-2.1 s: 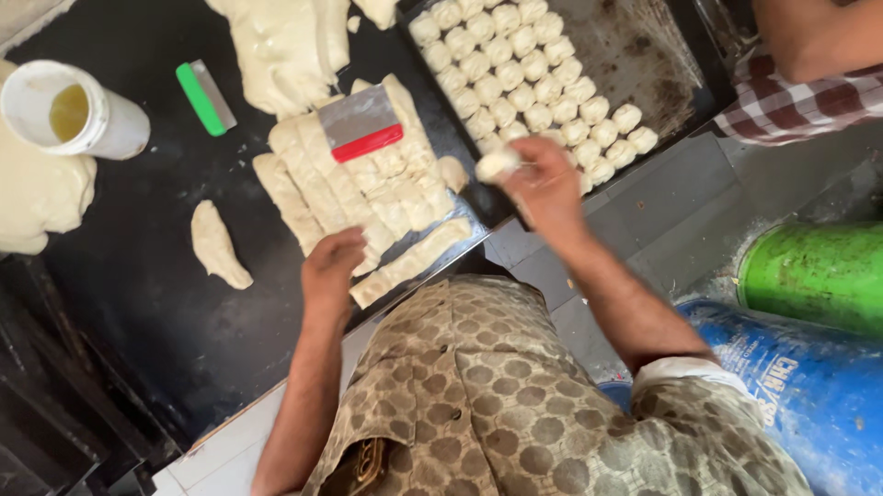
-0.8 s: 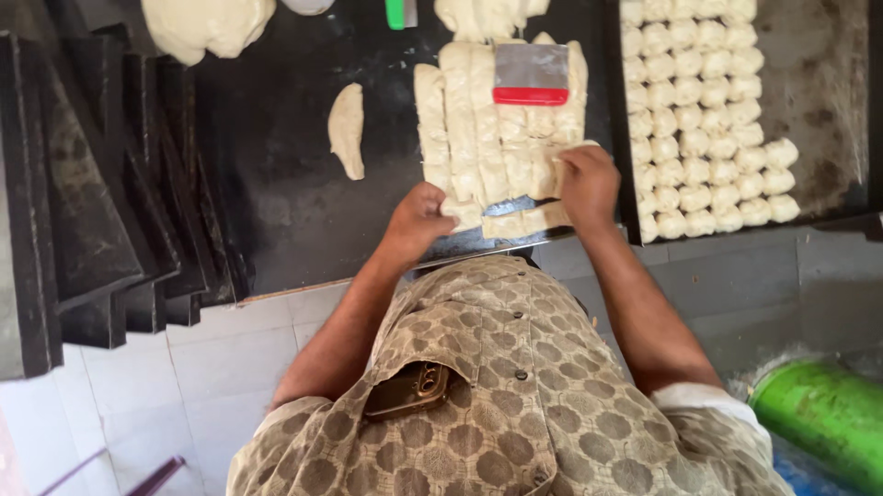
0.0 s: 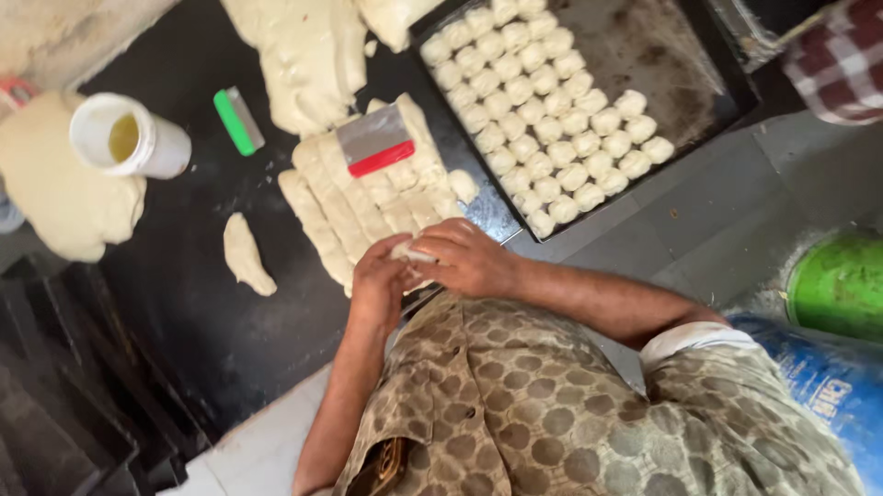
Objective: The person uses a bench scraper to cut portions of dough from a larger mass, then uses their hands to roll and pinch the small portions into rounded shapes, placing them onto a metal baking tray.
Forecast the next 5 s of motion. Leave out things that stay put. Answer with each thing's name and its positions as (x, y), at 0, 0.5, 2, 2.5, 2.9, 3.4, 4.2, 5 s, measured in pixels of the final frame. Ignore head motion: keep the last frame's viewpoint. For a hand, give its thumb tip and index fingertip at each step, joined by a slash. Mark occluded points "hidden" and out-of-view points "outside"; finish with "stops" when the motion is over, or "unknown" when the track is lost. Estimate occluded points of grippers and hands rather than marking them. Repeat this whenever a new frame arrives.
small dough ball: (413, 254) (421, 254) (593, 92) stops
small dough ball: hidden hidden hidden (402, 261) (355, 273) (374, 256) (393, 268) (368, 265)
left hand: (407, 264)/(409, 238) (420, 264)/(407, 241) (366, 270)/(361, 259) (392, 272)/(374, 257) (358, 279)/(349, 283) (379, 260)/(368, 249) (380, 282)/(381, 257) (382, 270)/(371, 252)
right hand: (423, 278)/(411, 264) (428, 253)/(431, 239) (532, 123)/(535, 123) (405, 268)/(403, 256) (444, 203)/(435, 197) (479, 191)/(474, 190) (408, 273)/(407, 243) (396, 257)/(380, 253)

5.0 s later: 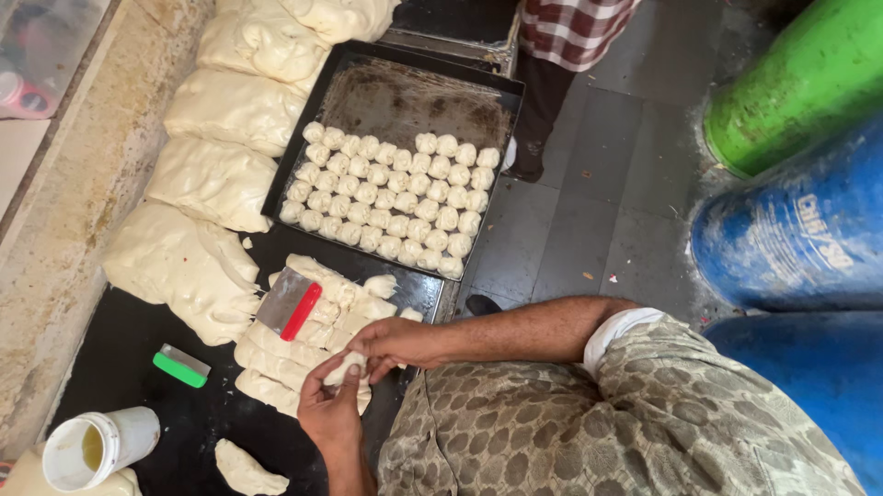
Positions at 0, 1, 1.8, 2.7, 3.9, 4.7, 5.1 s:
small dough ball: (346, 368) (351, 368) (352, 364) (376, 105) (145, 264) stops
left hand: (357, 367)/(341, 357) (369, 374)/(335, 352) (354, 368)/(352, 351) (326, 389)/(325, 380) (365, 394)/(368, 387) (374, 314)/(377, 309) (291, 320)/(292, 312)
right hand: (356, 353)/(346, 355) (351, 352)/(367, 344) (366, 367)/(349, 348) (425, 66)/(427, 73) (471, 307)/(463, 295) (658, 345)/(672, 348) (589, 342)/(596, 339)

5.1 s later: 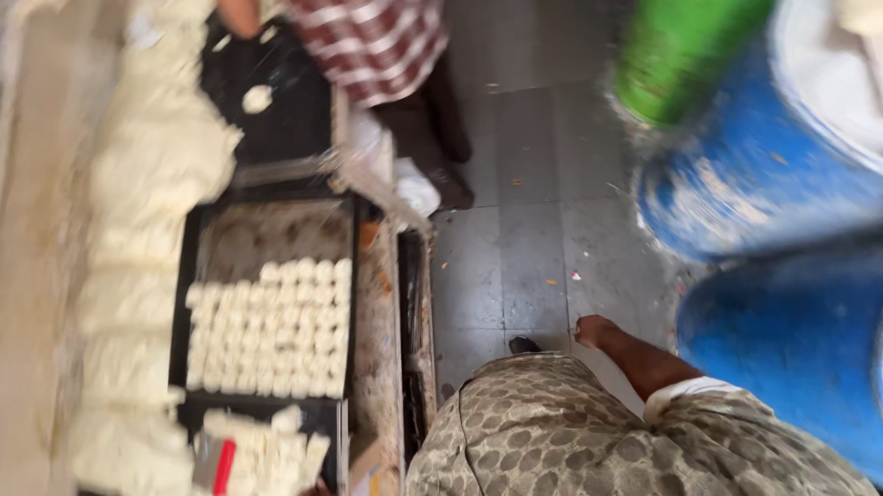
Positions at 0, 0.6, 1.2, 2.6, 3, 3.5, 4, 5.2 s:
cut dough portion: (315, 457) (319, 455) outside outside outside (295, 484) outside (208, 297)
left hand: (282, 442)/(282, 434) (327, 468)/(317, 475) outside outside outside (296, 489)/(305, 494) outside outside
right hand: (568, 337)/(574, 330) (360, 392)/(348, 386) (305, 464)/(291, 465) outside outside outside (261, 476)/(272, 466) (211, 303)/(194, 294)

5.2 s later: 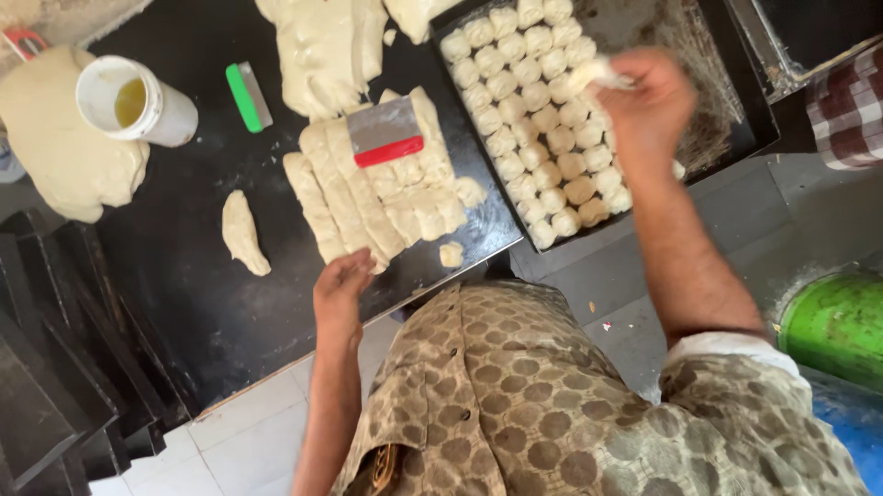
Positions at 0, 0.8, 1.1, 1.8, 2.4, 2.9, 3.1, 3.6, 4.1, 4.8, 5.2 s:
cut dough portion: (590, 76) (598, 44) stops
small dough piece: (451, 254) (448, 246) (409, 273) (372, 266) (382, 266) (365, 273) (377, 274) (389, 264) (378, 264) (382, 251) (380, 256)
left hand: (364, 267)/(363, 254) (380, 263)/(381, 253) (418, 270)/(413, 252) (377, 271)/(373, 259) (389, 266)/(388, 249) (377, 269)/(369, 259) (387, 270)/(383, 254) (396, 260)/(396, 235) (388, 268)/(371, 229) (382, 246)/(382, 232) (377, 254)/(382, 238)
right hand: (593, 86)/(611, 67) (463, 230)/(466, 221) (428, 259)/(421, 255) (462, 192)/(460, 181) (462, 190)/(461, 189) (425, 251)/(414, 245) (398, 273)/(387, 246) (413, 274)/(397, 261) (414, 245)/(404, 238) (461, 187)/(449, 179) (481, 191)/(475, 189)

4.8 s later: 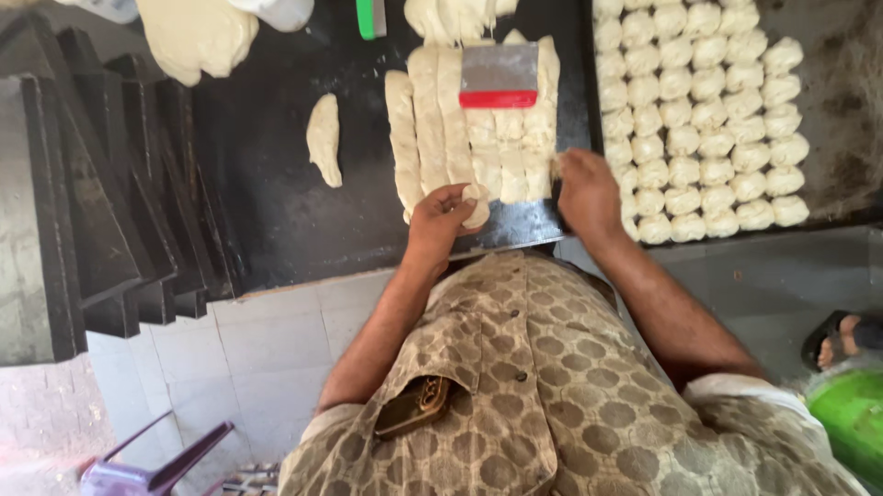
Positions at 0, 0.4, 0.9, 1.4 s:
left hand: (472, 202)/(473, 188) (465, 207)/(471, 194) (471, 220)/(461, 198) (482, 220)/(481, 198)
right hand: (569, 166)/(560, 154) (581, 177)/(575, 173) (500, 230)/(492, 211) (482, 232)/(485, 219)

